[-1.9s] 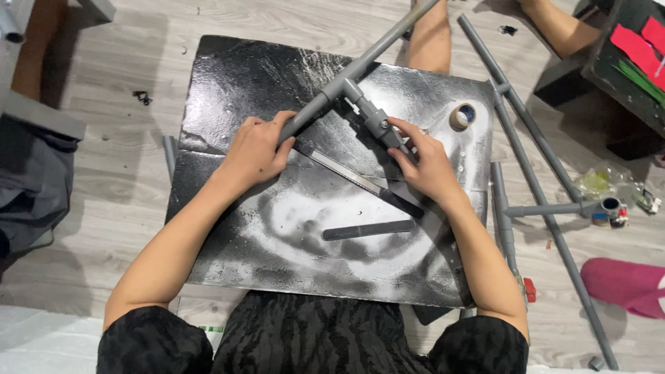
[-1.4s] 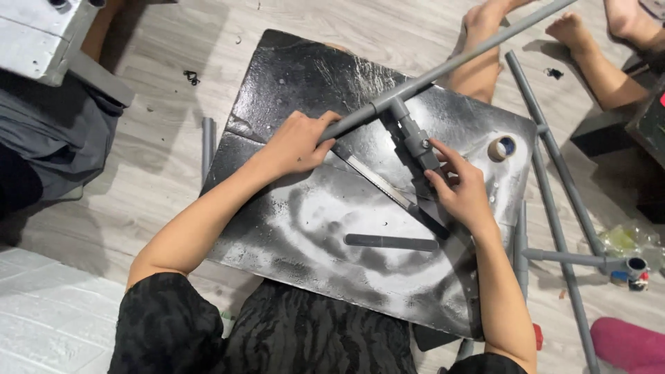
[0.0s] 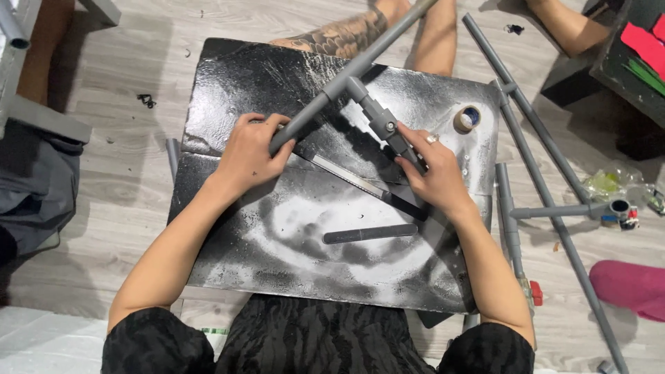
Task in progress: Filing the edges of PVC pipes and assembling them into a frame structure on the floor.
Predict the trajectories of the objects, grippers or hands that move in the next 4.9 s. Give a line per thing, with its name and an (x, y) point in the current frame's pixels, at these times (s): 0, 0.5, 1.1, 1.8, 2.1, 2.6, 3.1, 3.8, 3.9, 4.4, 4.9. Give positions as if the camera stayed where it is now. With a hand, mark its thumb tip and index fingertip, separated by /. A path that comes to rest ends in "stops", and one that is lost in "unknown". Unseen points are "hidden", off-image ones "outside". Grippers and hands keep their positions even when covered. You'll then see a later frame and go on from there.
gray T-shaped PVC pipe assembly with valve: (382, 124) (380, 123) (368, 130) (350, 122) (332, 108) (332, 105) (335, 105) (342, 104) stops
long hacksaw blade with black taped ends: (359, 182) (359, 182) (359, 182) (359, 182) (349, 177) (354, 182) (393, 112) (397, 97) (392, 105) stops
left hand: (291, 143)/(289, 124) (292, 138)/(280, 130) (289, 146)/(294, 110) (272, 141)/(279, 108) (258, 133)/(263, 101) (259, 135)/(261, 101) (275, 150)/(278, 102) (313, 175)/(309, 156) stops
right hand: (397, 157)/(396, 122) (396, 154)/(394, 124) (391, 159)/(382, 132) (385, 167)/(390, 166) (387, 210)/(392, 190) (409, 197)/(413, 188) (421, 168)/(425, 153) (411, 168)/(410, 151) (409, 170)/(409, 156) (409, 167)/(403, 127) (409, 166)/(400, 128)

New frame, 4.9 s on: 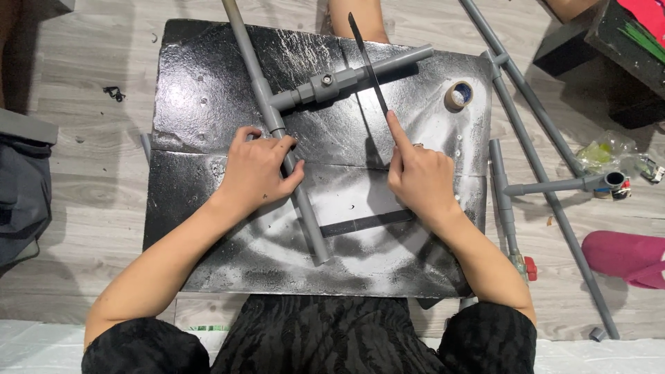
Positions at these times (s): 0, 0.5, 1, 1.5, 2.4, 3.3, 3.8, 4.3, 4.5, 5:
gray T-shaped PVC pipe assembly with valve: (325, 85) (324, 84) (322, 86) (336, 101) stops
long hacksaw blade with black taped ends: (374, 82) (373, 81) (369, 87) (373, 98) (369, 99) (352, 65) (357, 76) (370, 94) (352, 60) (361, 76)
left hand: (299, 162)/(291, 146) (299, 159)/(290, 145) (316, 128)/(319, 61) (345, 114)/(324, 93) (342, 112)/(323, 95) stops
right hand: (398, 150)/(386, 109) (397, 150)/(384, 111) (398, 153)/(388, 114) (402, 163)/(404, 159) (405, 167)/(413, 177) (384, 114)/(392, 125) (388, 123)/(397, 133) (412, 150)/(422, 162) (380, 101)/(388, 111) (389, 118)/(397, 128)

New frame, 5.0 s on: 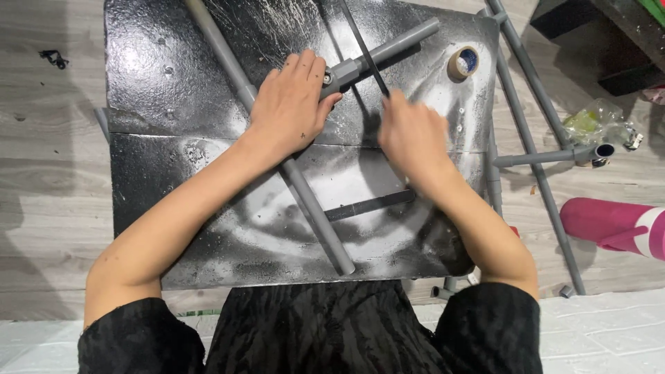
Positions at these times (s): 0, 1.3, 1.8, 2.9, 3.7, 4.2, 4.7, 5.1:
long hacksaw blade with black taped ends: (367, 56) (360, 36) (363, 43) (377, 74) (362, 45) (356, 37) (361, 45) (390, 101)
left hand: (335, 90)/(315, 68) (335, 88)/(313, 63) (338, 88)/(313, 68) (340, 92)/(318, 74) (342, 101)/(320, 86) stops
right hand: (389, 102)/(396, 114) (377, 82)/(385, 92) (385, 94)/(390, 103) (410, 138)/(419, 145) (380, 94)/(387, 112) (375, 85)/(380, 102) (381, 91)/(385, 103) (419, 168)/(433, 179)

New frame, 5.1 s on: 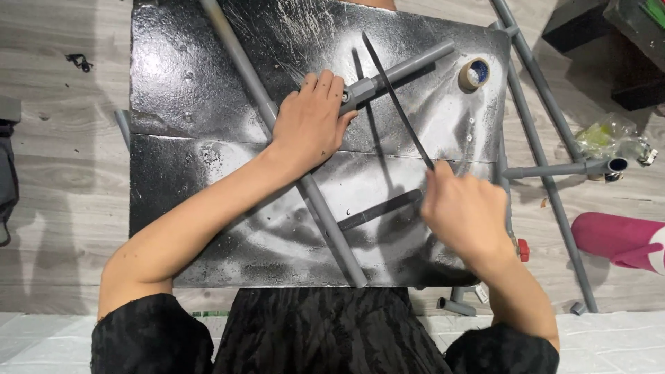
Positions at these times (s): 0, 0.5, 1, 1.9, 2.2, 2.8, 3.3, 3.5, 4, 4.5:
long hacksaw blade with black taped ends: (401, 109) (404, 116) (392, 91) (373, 56) (392, 96) (403, 112) (382, 82) (400, 112) (399, 112) (383, 77)
right hand: (429, 176)/(443, 186) (435, 180)/(451, 197) (418, 153)/(432, 166) (394, 108)/(402, 121) (423, 159)/(436, 171) (438, 175)/(452, 188) (413, 151)/(421, 152) (430, 176)/(443, 187) (431, 175)/(442, 189) (409, 138)/(419, 147)

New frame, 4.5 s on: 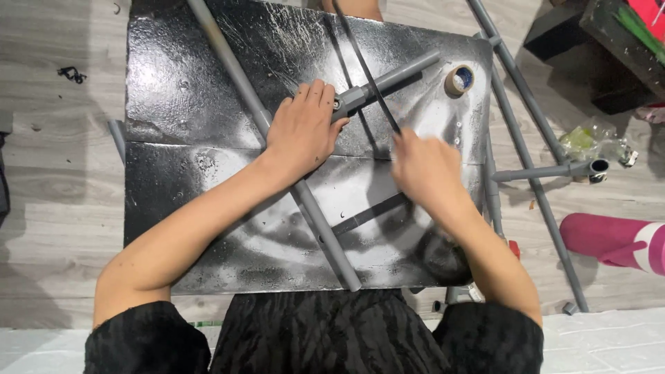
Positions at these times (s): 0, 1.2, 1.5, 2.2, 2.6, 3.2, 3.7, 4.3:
long hacksaw blade with black taped ends: (372, 83) (375, 85) (379, 92) (368, 74) (388, 113) (388, 110) (392, 122) (390, 120)
right hand: (398, 141)/(409, 150) (401, 138)/(409, 148) (413, 155)/(419, 159) (393, 125)/(401, 135) (420, 171)/(430, 181) (425, 174)/(433, 182) (423, 184)/(434, 189) (423, 185)/(434, 192)

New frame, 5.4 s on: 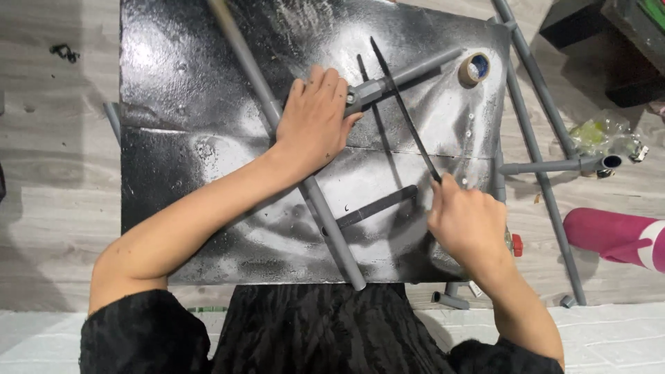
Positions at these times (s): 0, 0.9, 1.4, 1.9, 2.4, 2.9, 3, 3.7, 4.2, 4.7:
gray T-shaped PVC pipe assembly with valve: (352, 98) (357, 102) (359, 104) (360, 104) (357, 104) (360, 110) stops
long hacksaw blade with black taped ends: (408, 119) (387, 66) (401, 97) (412, 122) (411, 124) (392, 78) (398, 84) (402, 93) (398, 81) (397, 74)
left hand: (355, 109)/(335, 94) (360, 114)/(339, 92) (364, 117)/(343, 101) (364, 118)/(343, 101) (363, 119)/(341, 100) (365, 125)/(345, 107) stops
right hand: (440, 185)/(450, 191) (409, 122)/(416, 128) (425, 162)/(438, 170) (438, 188)/(452, 200) (438, 190)/(450, 195) (412, 134)/(423, 152) (415, 136)/(426, 150) (446, 136)/(440, 109) (416, 138)/(419, 136) (419, 130)/(426, 147)

